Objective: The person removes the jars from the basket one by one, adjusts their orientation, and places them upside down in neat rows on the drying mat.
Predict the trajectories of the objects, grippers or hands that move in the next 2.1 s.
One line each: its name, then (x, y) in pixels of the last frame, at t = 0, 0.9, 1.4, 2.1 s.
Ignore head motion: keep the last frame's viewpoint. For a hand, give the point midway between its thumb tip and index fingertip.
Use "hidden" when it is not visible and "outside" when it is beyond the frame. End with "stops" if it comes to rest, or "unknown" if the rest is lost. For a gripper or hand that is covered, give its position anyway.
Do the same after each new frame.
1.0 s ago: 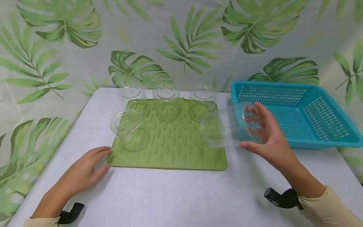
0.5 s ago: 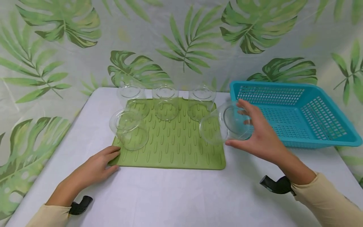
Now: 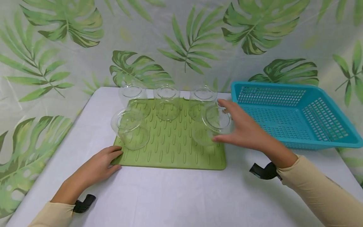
clear plastic jar: (212, 125) (204, 132) stops
right hand: (217, 119) (207, 124) stops

